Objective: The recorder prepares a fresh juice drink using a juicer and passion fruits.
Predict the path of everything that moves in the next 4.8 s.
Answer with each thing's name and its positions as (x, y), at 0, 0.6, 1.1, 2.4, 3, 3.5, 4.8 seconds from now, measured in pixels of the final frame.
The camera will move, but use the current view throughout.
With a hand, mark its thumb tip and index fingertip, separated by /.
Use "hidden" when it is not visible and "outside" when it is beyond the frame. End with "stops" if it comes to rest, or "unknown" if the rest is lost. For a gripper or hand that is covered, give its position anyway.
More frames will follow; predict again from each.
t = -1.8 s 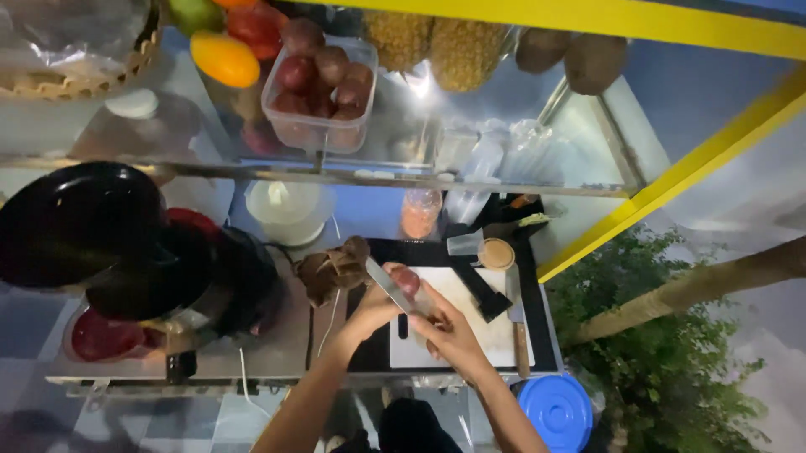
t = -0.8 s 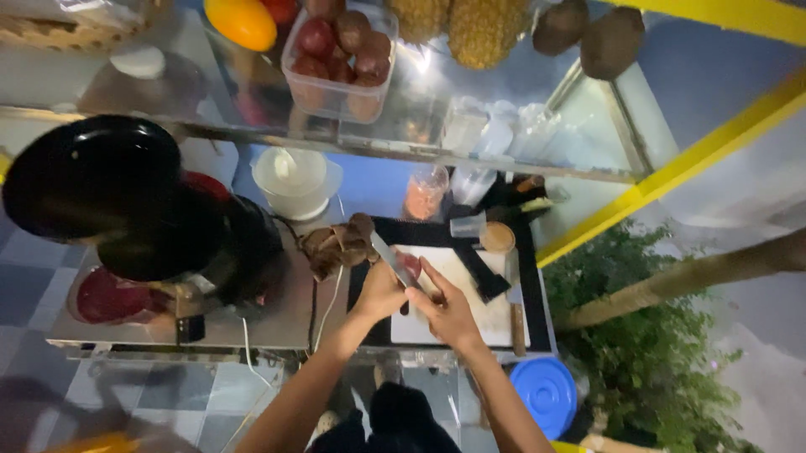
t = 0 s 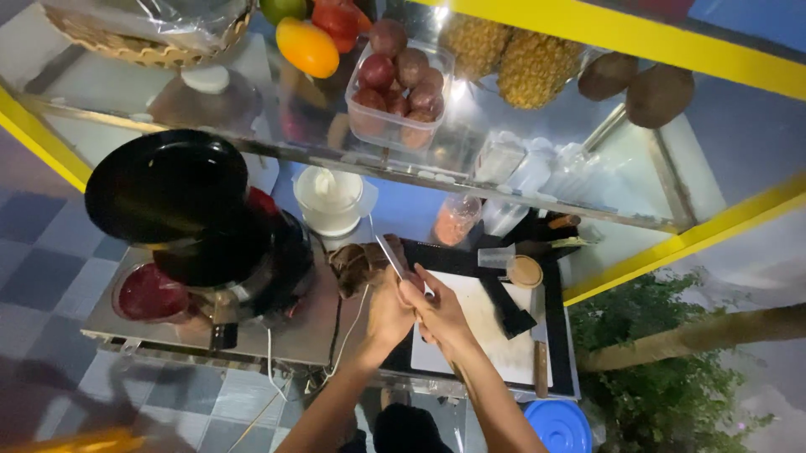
wooden-handled knife: (413, 287) (429, 292) (453, 313) (473, 330) (490, 321) stops
reddish-purple passion fruit: (412, 283) (421, 290) (428, 297) (417, 320) (416, 311) (415, 311) (411, 306)
passion fruit top slice: hidden hidden hidden (452, 304) (452, 304) (442, 294) (434, 300)
left hand: (421, 293)/(408, 277) (431, 308)/(422, 294) (429, 322)/(438, 310) (425, 341)/(430, 310) (419, 332)/(413, 299) (417, 329)/(413, 298) (413, 329)/(412, 291)
right hand: (407, 286)/(418, 268) (424, 306)/(432, 280) (453, 329)/(455, 296) (473, 308)/(460, 336) (469, 330)/(486, 303) (433, 308)/(437, 284) (428, 314)/(431, 288)

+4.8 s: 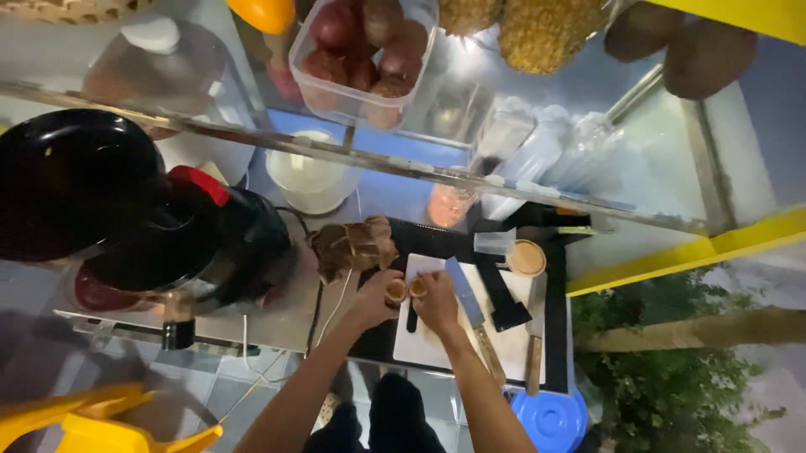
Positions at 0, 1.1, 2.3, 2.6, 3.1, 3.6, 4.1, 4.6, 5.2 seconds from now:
wooden-handled knife: (475, 318) (475, 318) (475, 318) (475, 318) (477, 306) (472, 331) (471, 328) (462, 332) (460, 325)
dark purple passion fruit: hidden hidden (406, 188) (429, 267) (443, 294) (442, 286) (447, 285) (438, 270) (438, 276)
left hand: (398, 313)/(399, 273) (394, 294)/(403, 270) (406, 209)/(397, 158) (442, 288)/(439, 248) (434, 287)/(440, 286) (454, 309)/(450, 287) (448, 298)/(451, 288) (442, 272)/(439, 269) (442, 285)/(444, 272)
right hand: (416, 296)/(420, 269) (440, 294)/(434, 269) (403, 221)/(432, 168) (475, 297)/(475, 287) (468, 312)/(477, 300) (458, 328)/(464, 288) (453, 324)/(462, 288) (443, 327)/(450, 289) (439, 309)/(457, 272)

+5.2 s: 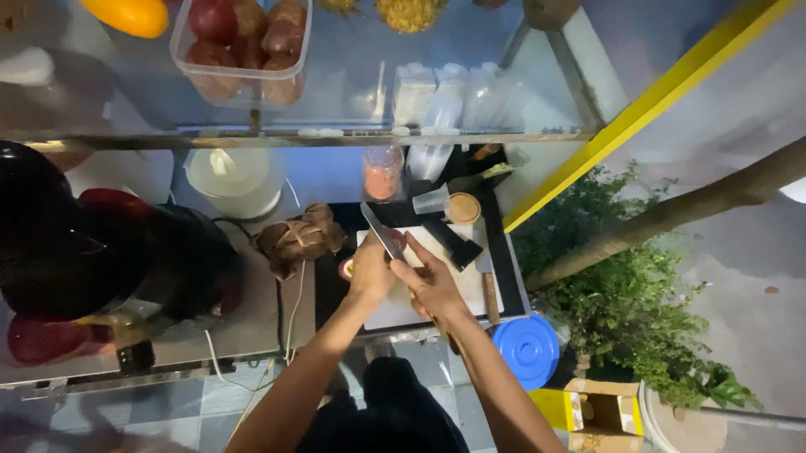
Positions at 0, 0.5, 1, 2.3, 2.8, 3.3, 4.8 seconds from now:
wooden-handled knife: (407, 266) (415, 278) (429, 271) (427, 281) (449, 283) (441, 281) (407, 313)
dark purple passion fruit: (392, 243) (390, 244) (404, 258) (370, 282) (380, 285) (375, 282) (337, 314)
left hand: (396, 250)/(396, 238) (397, 254)/(389, 237) (415, 276)/(412, 256) (384, 298)/(366, 271) (380, 296)/(379, 274) (377, 296)/(378, 279) (271, 154)/(260, 127)
right hand: (394, 266)/(406, 234) (406, 277)/(416, 243) (415, 275)/(417, 240) (426, 265)/(424, 261) (445, 284)/(455, 274) (440, 290)/(443, 283) (267, 33)/(262, 12)

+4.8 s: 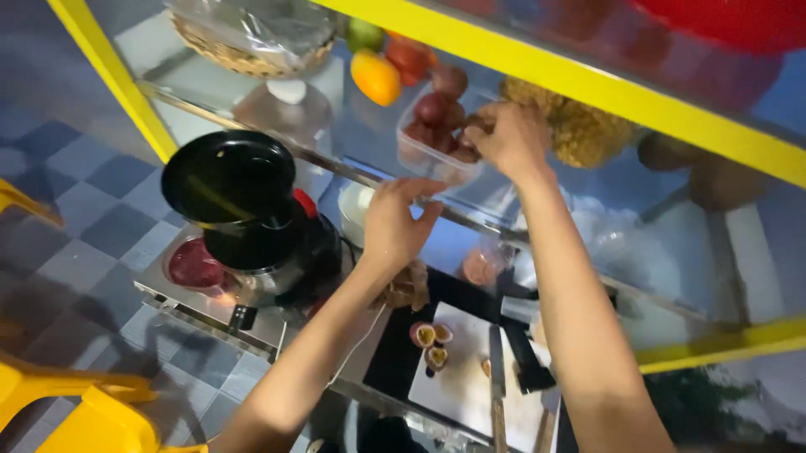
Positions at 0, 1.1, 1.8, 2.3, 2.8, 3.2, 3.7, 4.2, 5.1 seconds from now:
light brown passion fruit: hidden hidden hidden (441, 110) (395, 100) (391, 91) (444, 203) (456, 281) (474, 331)
mottled brown passion fruit: hidden hidden (532, 129) (507, 119) (486, 88) (451, 111) stops
left hand: (437, 206)/(440, 185) (405, 149)/(397, 118) (481, 136)/(471, 120) (423, 99)/(432, 85) (396, 87)/(404, 75) (398, 97)/(390, 67) (450, 217)/(457, 180) (463, 301)/(456, 269) (473, 348)/(488, 329)
right hand: (472, 122)/(475, 108) (428, 145)/(427, 119) (527, 128)/(540, 124) (514, 112)/(525, 104) (493, 73)/(506, 63) (487, 76)/(484, 78) (474, 189)/(471, 189) (452, 289)/(458, 285) (501, 383)/(500, 379)

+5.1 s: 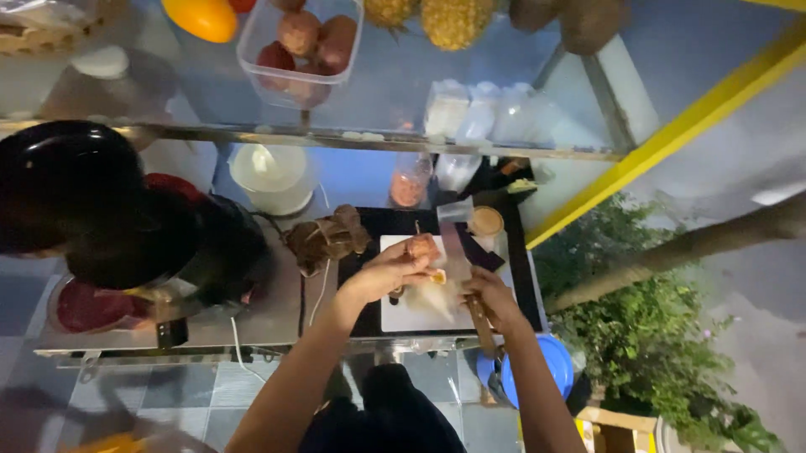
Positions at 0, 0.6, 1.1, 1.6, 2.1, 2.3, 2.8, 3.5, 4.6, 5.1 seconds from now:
wooden-handled knife: (469, 292) (452, 273) (454, 278) (447, 260) (451, 269) (447, 270) (469, 283) (460, 274) hidden hidden
light brown passion fruit: (422, 249) (430, 249) (422, 241) (433, 255) (418, 255) (423, 265) (427, 262) (404, 249) (242, 327) outside
left hand: (427, 264)/(434, 242) (439, 261)/(436, 253) (431, 253)/(433, 244) (429, 266)/(433, 254) (428, 269)/(429, 254) (436, 286)/(433, 274) (435, 288)/(435, 246) (405, 264)/(405, 243) (252, 355)/(228, 325) outside
right hand: (466, 283)/(464, 281) (439, 282)/(446, 247) (439, 281)/(448, 249) (433, 276)/(440, 244) (441, 284)/(443, 250) (437, 282)/(436, 250) (465, 264)/(455, 260) (467, 249)/(458, 283) (258, 278)/(253, 282) outside

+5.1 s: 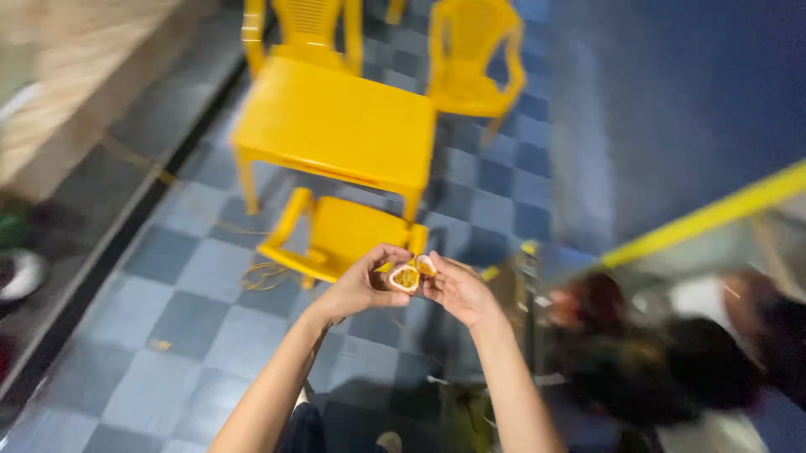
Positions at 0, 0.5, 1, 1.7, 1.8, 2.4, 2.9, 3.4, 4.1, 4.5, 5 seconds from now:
light brown passion fruit: (407, 277) (201, 200) (102, 65) outside outside outside outside outside outside outside outside
left hand: (406, 304)/(410, 261) (207, 213)/(201, 173) (107, 65)/(112, 43) outside outside outside outside outside outside outside outside
right hand: (439, 255)/(426, 260) (223, 167)/(225, 174) (126, 39)/(125, 46) outside outside outside outside outside outside outside outside

